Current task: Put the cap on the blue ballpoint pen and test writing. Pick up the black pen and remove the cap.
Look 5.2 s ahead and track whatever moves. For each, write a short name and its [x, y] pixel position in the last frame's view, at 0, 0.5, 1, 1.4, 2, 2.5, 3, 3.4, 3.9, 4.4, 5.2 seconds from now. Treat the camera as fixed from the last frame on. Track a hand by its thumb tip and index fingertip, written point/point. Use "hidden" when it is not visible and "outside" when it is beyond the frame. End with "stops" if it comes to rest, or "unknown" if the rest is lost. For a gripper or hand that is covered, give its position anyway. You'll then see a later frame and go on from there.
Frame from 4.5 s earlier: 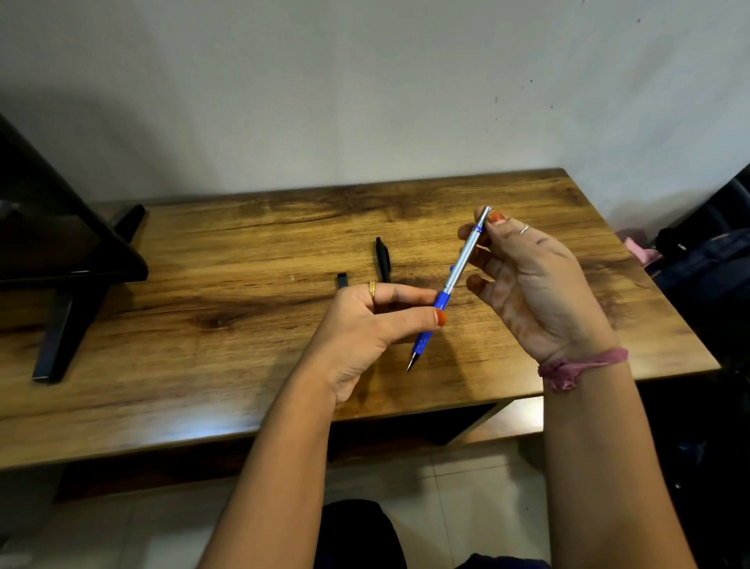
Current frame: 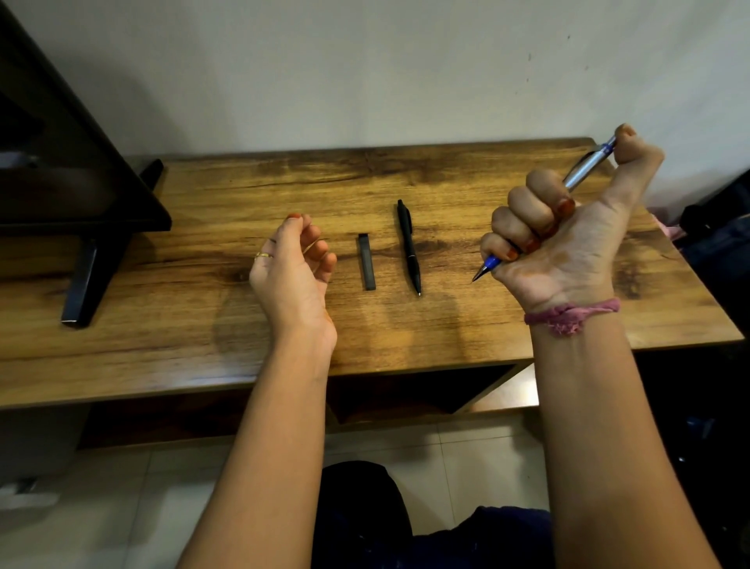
blue and silver mechanical pencil: hidden hidden [549, 208] [550, 205] [553, 204] [554, 207] [546, 207] [507, 212] [478, 220] [444, 250] [444, 247]

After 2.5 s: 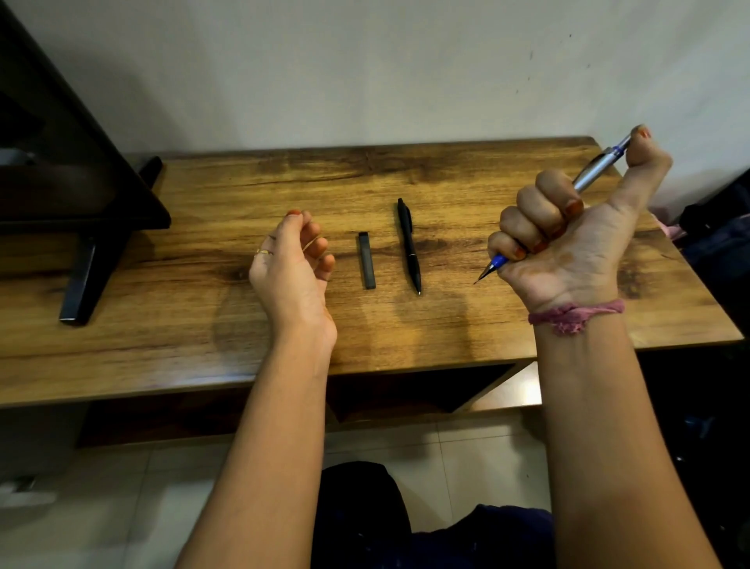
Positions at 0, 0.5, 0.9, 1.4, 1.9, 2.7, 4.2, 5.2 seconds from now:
blue and silver mechanical pencil: [555, 206] [547, 206] [508, 211] [479, 219] [444, 249] stops
black mechanical pencil: [410, 248] [410, 248] [410, 248] [410, 248] [410, 248] [410, 248] [406, 267] [362, 257]
small black pencil end cap: [401, 202] [401, 202] [401, 202] [401, 202] [401, 202] [401, 202] [419, 190] [398, 261]
left hand: [302, 218]/[305, 217] [303, 217]/[305, 217] [296, 216]/[298, 219] [293, 217]/[296, 218] [294, 213]/[298, 215] [297, 213]/[302, 215] [422, 259]/[426, 242] [374, 243]/[365, 229]
right hand: [643, 141]/[574, 207] [613, 155]/[552, 193] [507, 202]/[507, 198] [473, 213]/[483, 202] [443, 235]/[446, 226] [450, 211]/[451, 216] [413, 185]/[417, 189] [397, 251]/[403, 255]

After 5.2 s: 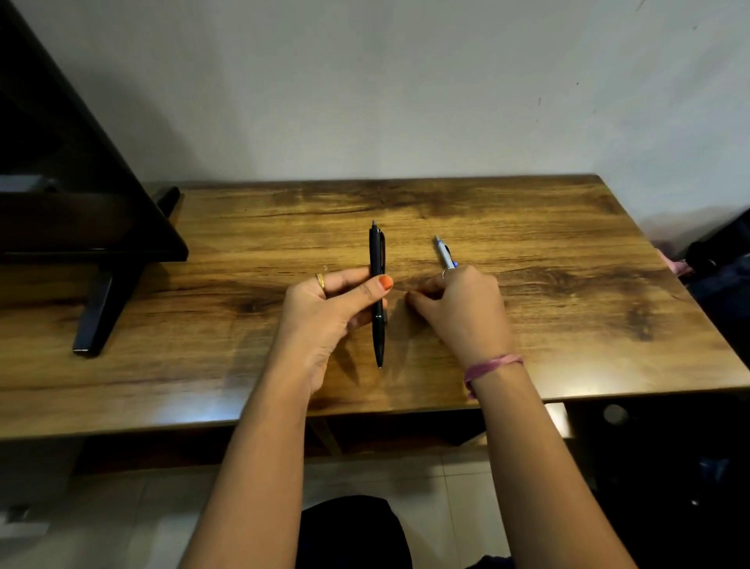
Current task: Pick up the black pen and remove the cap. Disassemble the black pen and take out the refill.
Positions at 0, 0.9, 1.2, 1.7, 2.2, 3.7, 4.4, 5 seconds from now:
black mechanical pencil: [377, 297] [409, 318] [361, 292] [354, 287] [398, 271] [404, 291] stops
gray pencil lead case: [379, 296] [379, 296] [379, 296] [379, 296] [379, 296] [358, 274] [356, 295] [376, 276]
tiny pencil eraser plug: [374, 224] [436, 240] [431, 296] [423, 301] stops
small black lead case lid: [376, 270] [376, 270] [376, 270] [376, 270] hidden [343, 251] [337, 275] [332, 297]
left hand: [391, 285]/[380, 269] [423, 312]/[427, 297] [369, 277]/[366, 265] [358, 271]/[356, 260] [374, 241]/[365, 238] [329, 255]/[333, 256] [338, 246]/[362, 251] [345, 259]/[363, 261]
right hand: [410, 288]/[416, 291] [446, 227]/[440, 221] [435, 288]/[439, 287] [443, 272]/[437, 275] [398, 317]/[410, 313] [356, 289]/[366, 281] [345, 301]/[352, 288] [369, 281]/[387, 254]

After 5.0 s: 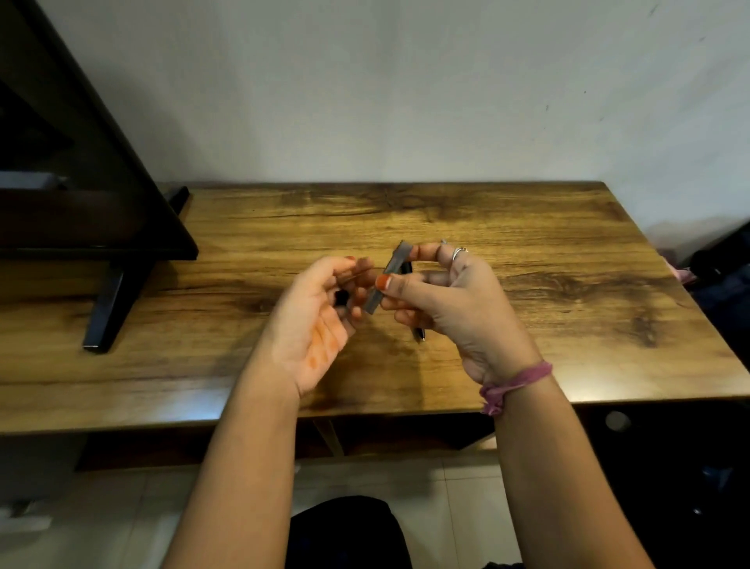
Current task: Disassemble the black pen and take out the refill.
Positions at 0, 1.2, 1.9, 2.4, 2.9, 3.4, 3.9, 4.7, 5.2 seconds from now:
gray pencil lead case: [387, 278] [368, 258] [371, 256] [377, 255] [393, 264] [409, 281] [402, 292] [385, 284] [379, 291]
thin pencil lead: hidden hidden hidden hidden hidden [424, 263] [428, 259] [446, 245] [453, 250]
left hand: [355, 260]/[373, 262] [355, 241]/[354, 248] [357, 242]/[354, 244] [358, 258]/[350, 255] [379, 283]/[378, 272] [402, 310]/[401, 297] [400, 321]/[396, 303] [385, 316]/[384, 299] [381, 303]/[373, 306]
right hand: [379, 282]/[397, 256] [398, 285]/[389, 270] [399, 284]/[393, 266] [426, 262]/[428, 240] [438, 242]/[451, 225] [435, 236]/[447, 212] [446, 230]/[466, 217] [462, 233]/[477, 226] [467, 239]/[486, 233]

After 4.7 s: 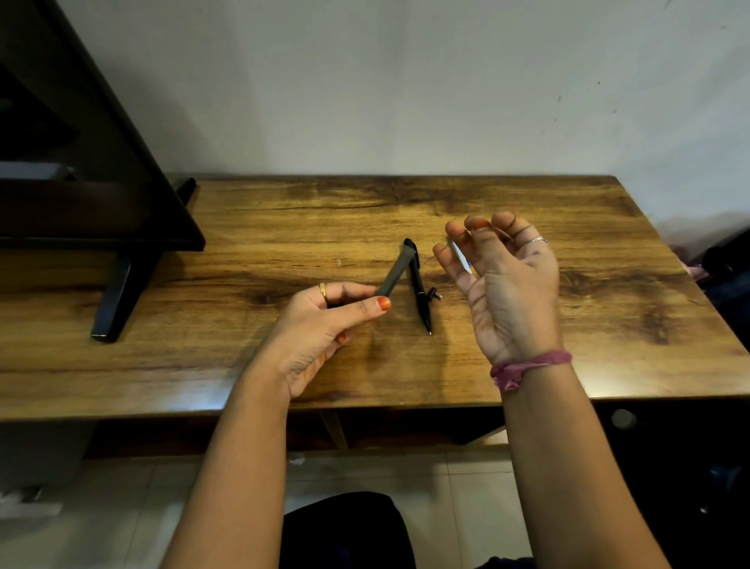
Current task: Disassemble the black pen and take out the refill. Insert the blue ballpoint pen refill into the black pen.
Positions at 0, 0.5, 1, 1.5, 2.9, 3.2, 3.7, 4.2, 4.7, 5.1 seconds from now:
black mechanical pencil: [420, 286] [420, 286] [420, 286] [420, 286] [395, 284] [398, 278] [469, 269] [461, 269] stops
gray pencil lead case: [393, 277] [386, 284] [382, 298] [382, 306] stops
thin pencil lead: [455, 238] [461, 243] [464, 249] [481, 245] [499, 234] [497, 236] [565, 183] [546, 181] [539, 186] [538, 189]
left hand: [392, 309]/[391, 292] [388, 296]/[380, 299] [385, 296]/[379, 318] [392, 270]/[383, 276] [414, 254]/[396, 265] [415, 254]/[405, 271] [485, 269]/[472, 259] [470, 269]/[462, 258] stops
right hand: [471, 226]/[487, 219] [476, 232]/[496, 226] [477, 233]/[498, 227] [499, 227]/[521, 224] [521, 217]/[545, 219] [521, 218]/[545, 219] [631, 147]/[665, 156] [591, 143]/[639, 148] [579, 147]/[624, 153] [574, 148]/[624, 152]

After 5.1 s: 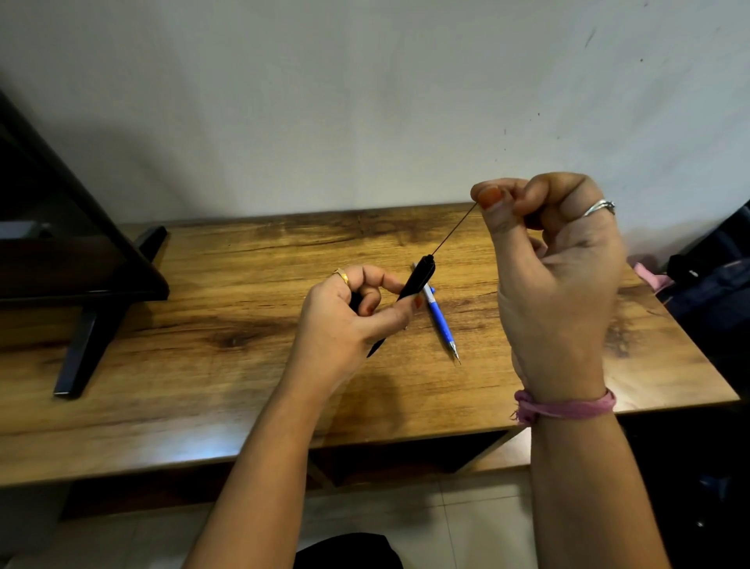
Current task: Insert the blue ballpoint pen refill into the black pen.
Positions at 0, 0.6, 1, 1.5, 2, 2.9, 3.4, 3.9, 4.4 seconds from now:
black mechanical pencil: [401, 306] [401, 305] [398, 306] [379, 295] [369, 286] [372, 324] stops
small black lead case lid: [355, 300] [354, 299] [353, 298] [335, 292] [319, 301] [294, 315] [321, 317] [333, 318] [358, 294]
thin pencil lead: [455, 229] [434, 245] hidden hidden hidden hidden hidden hidden hidden
left hand: [417, 303]/[404, 292] [415, 298]/[401, 290] [417, 291]/[401, 287] [394, 270]/[380, 270] [376, 256]/[365, 263] [295, 318]/[300, 295] [319, 321]/[319, 300] [317, 316]/[329, 295] [351, 337]/[339, 345]
right hand: [484, 189]/[520, 194] [458, 206]/[482, 213] [445, 234]/[453, 224] [404, 288]/[404, 272] [360, 331]/[373, 321] [367, 338]/[382, 331] [328, 321]/[311, 302] [339, 317]/[326, 304] [362, 300]/[359, 289]

